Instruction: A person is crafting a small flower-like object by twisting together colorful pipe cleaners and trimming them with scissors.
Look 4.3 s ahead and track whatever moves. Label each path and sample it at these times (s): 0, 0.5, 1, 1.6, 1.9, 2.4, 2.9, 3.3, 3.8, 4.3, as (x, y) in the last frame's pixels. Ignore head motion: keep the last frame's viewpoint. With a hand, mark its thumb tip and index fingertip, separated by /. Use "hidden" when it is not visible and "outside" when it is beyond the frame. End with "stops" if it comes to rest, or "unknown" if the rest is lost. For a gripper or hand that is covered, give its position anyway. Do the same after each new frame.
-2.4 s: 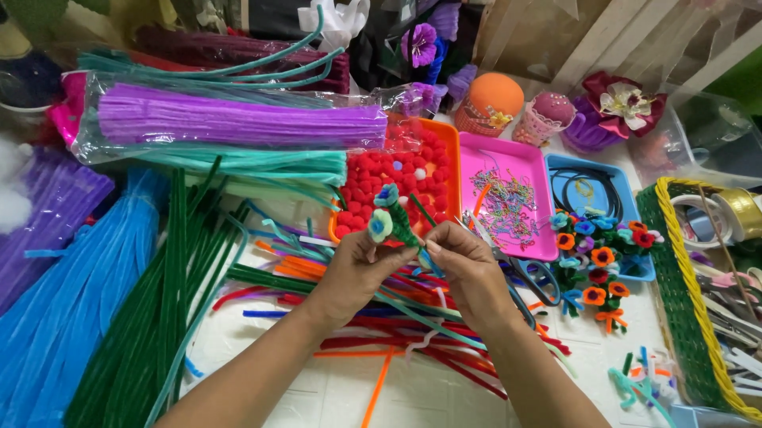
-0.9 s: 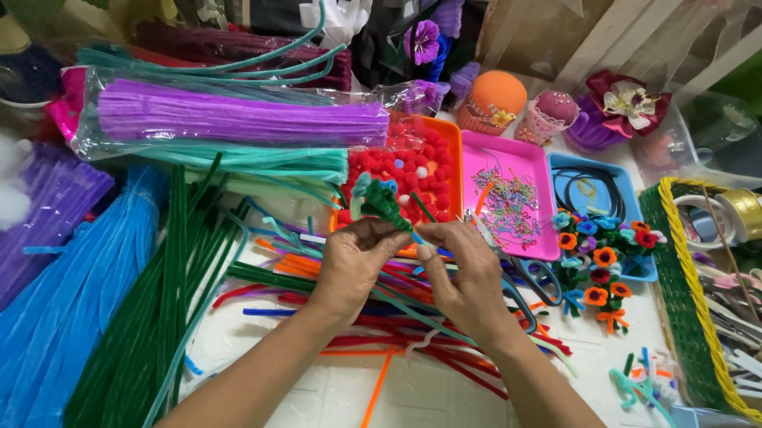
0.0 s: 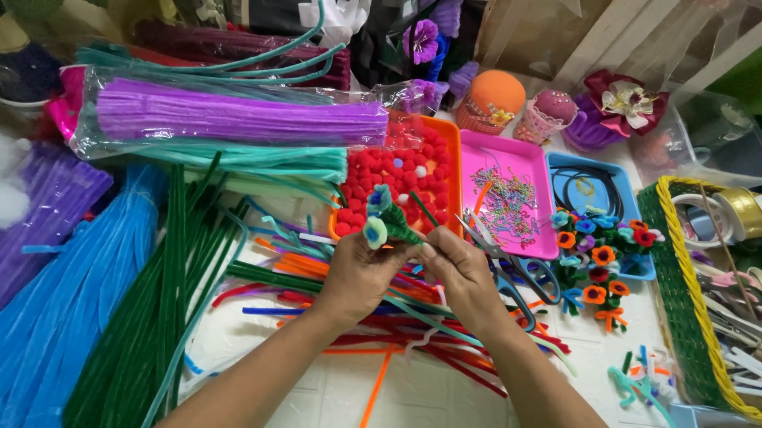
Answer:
blue and green pipe cleaner flower bouquet: (387, 220) (407, 218) (412, 214) (400, 212) (420, 221) (438, 251) (384, 245) (377, 241) (369, 243) (366, 242)
left hand: (418, 250)/(419, 232) (418, 256)/(422, 244) (414, 249)/(418, 246) (405, 235)/(409, 229) (414, 240)/(415, 235) (422, 275)/(428, 270) (386, 276)/(392, 264) (385, 275)/(387, 264) (386, 279)/(383, 261) (386, 276)/(380, 265)
right hand: (428, 246)/(419, 263) (422, 264)/(425, 273) (412, 260)/(417, 275) (403, 258)/(396, 270) (438, 252)/(438, 222) (448, 269)/(436, 241) (525, 274)/(521, 259) (517, 275)/(519, 266) (511, 296)/(527, 272) (517, 295)/(532, 282)

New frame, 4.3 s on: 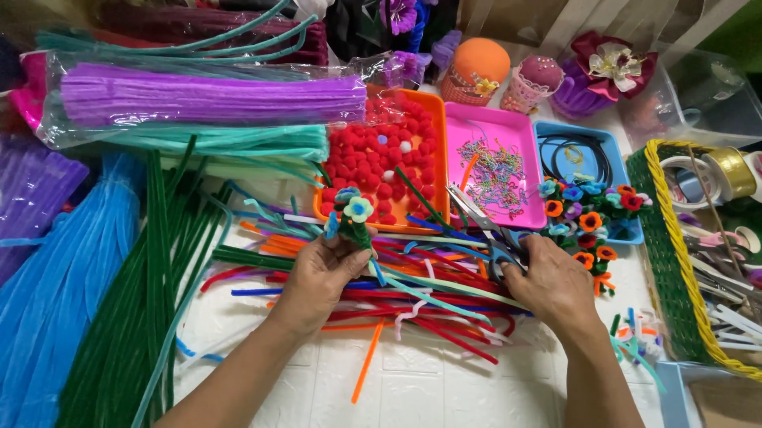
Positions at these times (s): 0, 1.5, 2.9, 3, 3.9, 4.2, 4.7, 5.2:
short orange pipe cleaner: (467, 175) (467, 175) (466, 174) (467, 173) (461, 176) (460, 184) (459, 189) (474, 163)
right hand: (507, 266)/(522, 252) (508, 259)/(529, 255) (453, 213)/(456, 206) (449, 212)/(455, 207) (471, 219)/(464, 222) (500, 174)/(483, 167) (462, 163)/(467, 168) (460, 169)/(469, 174)

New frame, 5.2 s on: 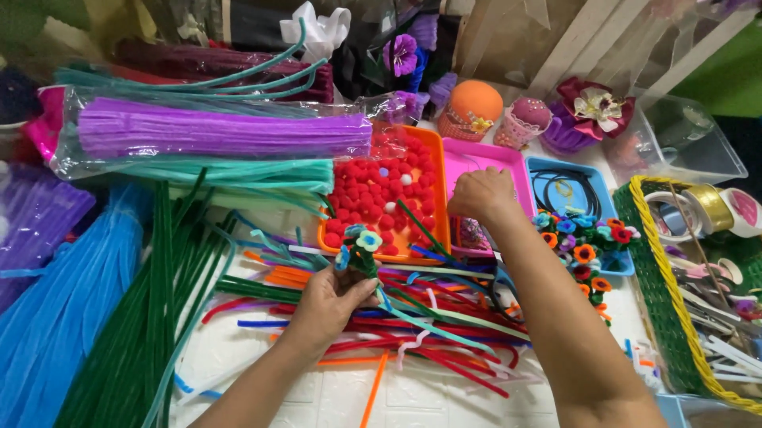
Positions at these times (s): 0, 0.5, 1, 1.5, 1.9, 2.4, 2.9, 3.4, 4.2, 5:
blue and green pipe cleaner flower bouquet: (361, 251) (361, 247) (370, 241) (432, 208) (436, 213) (421, 210) (416, 206) (400, 206) (408, 225) (450, 243)
scissors with blue and black handles: (499, 271) (499, 271) (499, 271) (499, 271) (499, 271) (499, 271) (499, 271) (506, 255) (574, 243) (490, 322)
short orange pipe cleaner: (474, 196) (487, 171) (429, 281) hidden hidden hidden (450, 241) (418, 263) stops
left hand: (375, 281)/(376, 273) (377, 278)/(374, 270) (387, 275)/(390, 266) (437, 247)/(440, 231) (440, 242)/(443, 235) (427, 239)/(431, 237) (429, 239)/(427, 227) (422, 233)/(419, 222) (437, 248)/(432, 243) (487, 262)/(478, 257)
right hand: (459, 200)/(468, 205) (492, 157)/(495, 158) (428, 270)/(431, 274) (428, 255)/(428, 278) (432, 258)/(427, 269) (431, 260)/(425, 279) (430, 262)/(434, 282) (519, 283)/(533, 278) (576, 289)/(583, 279) (512, 361)/(452, 352)

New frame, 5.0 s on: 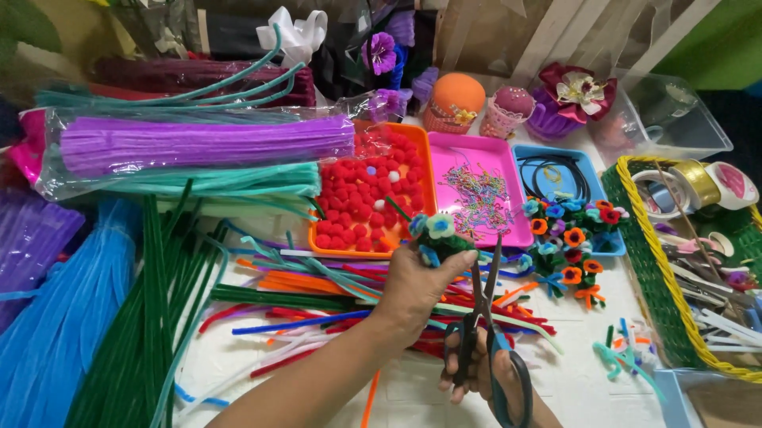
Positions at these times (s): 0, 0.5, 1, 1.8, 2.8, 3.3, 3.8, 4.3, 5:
blue and green pipe cleaner flower bouquet: (436, 237) (464, 262) (493, 270) (524, 278) (408, 203) (411, 206) (418, 215) (406, 214) (405, 211)
scissors with blue and black handles: (482, 311) (495, 307) (515, 318) (545, 322) (461, 239) (438, 247) (421, 246) stops
left hand: (473, 252)/(464, 249) (491, 278)/(478, 285) (512, 292)/(509, 292) (538, 304)/(531, 303) (424, 238)/(429, 224) (413, 242)/(419, 232) (411, 243)/(424, 231) (408, 237)/(410, 238) (400, 231)/(407, 230)
right hand: (505, 348)/(448, 343) (506, 345)/(460, 337) (524, 351)/(482, 357) (542, 345)/(516, 373) (465, 269)/(484, 273) (448, 270)/(467, 257) (408, 236)/(396, 210) (409, 230)/(401, 208) (416, 227)/(417, 215)

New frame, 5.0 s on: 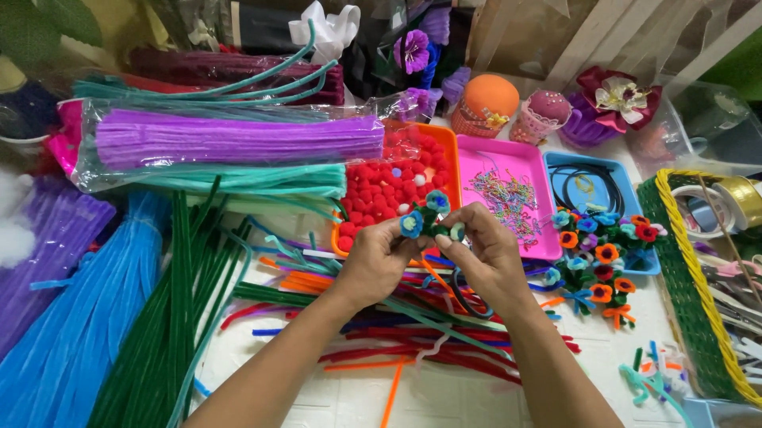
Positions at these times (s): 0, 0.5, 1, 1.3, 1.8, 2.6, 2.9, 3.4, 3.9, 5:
blue and green pipe cleaner flower bouquet: (431, 220) (434, 222) (430, 220) (426, 217) (409, 201) (412, 201) (410, 195) (406, 190) (402, 190) (373, 209)
scissors with blue and black handles: (466, 279) (466, 279) (466, 279) (466, 279) (466, 279) (469, 257) (480, 253) (507, 254) (503, 258) (504, 260)
left hand: (425, 239)/(432, 239) (423, 242)/(425, 223) (430, 241)/(435, 225) (425, 236)/(430, 225) (415, 229)/(417, 215) (415, 228)/(417, 217) (407, 221)/(410, 212) (404, 220)/(409, 205) (403, 218)/(409, 205) (381, 235)/(381, 230)
right hand: (442, 237)/(443, 225) (438, 236)/(429, 210) (438, 238)/(430, 216) (436, 240)/(429, 223) (491, 222)/(485, 192) (481, 286)/(476, 239) (499, 282)/(492, 243) (528, 286)/(521, 253) (510, 276)/(519, 245) (447, 287)/(451, 284)

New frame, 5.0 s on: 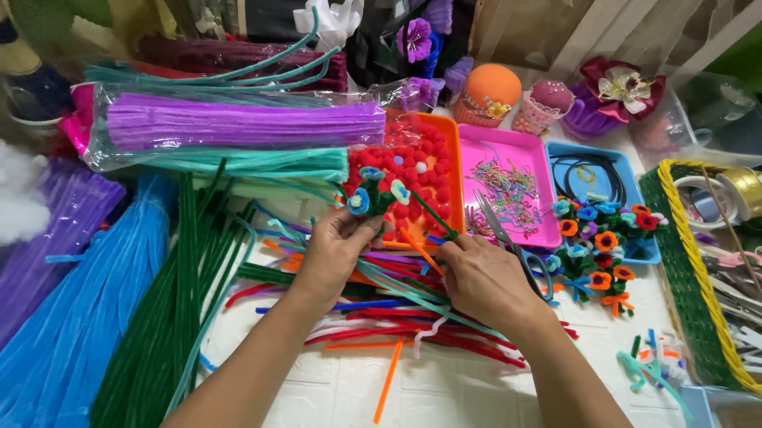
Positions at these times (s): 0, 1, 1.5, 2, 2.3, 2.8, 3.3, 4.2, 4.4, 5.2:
blue and green pipe cleaner flower bouquet: (376, 194) (377, 196) (376, 195) (364, 186) (347, 175) (420, 222) stops
light teal pipe cleaner: (423, 302) (423, 302) (393, 274) (383, 272) (398, 252) (396, 207) (395, 226) stops
left hand: (383, 219)/(384, 215) (381, 220)/(387, 217) (383, 220)/(388, 214) (371, 212)/(374, 206) (358, 203)/(361, 199) (416, 254)/(415, 235) (413, 249)/(408, 225) (418, 254)/(416, 236) (418, 255)/(415, 238) (403, 242)/(405, 243)
right hand: (448, 272)/(452, 269) (424, 288)/(432, 291) (412, 290)/(420, 288) (407, 289)/(414, 287) (438, 275)/(441, 275) (456, 248)/(453, 246) (452, 251)/(445, 254) (449, 250)/(443, 255) (450, 249)/(446, 256) (440, 250)/(428, 256)

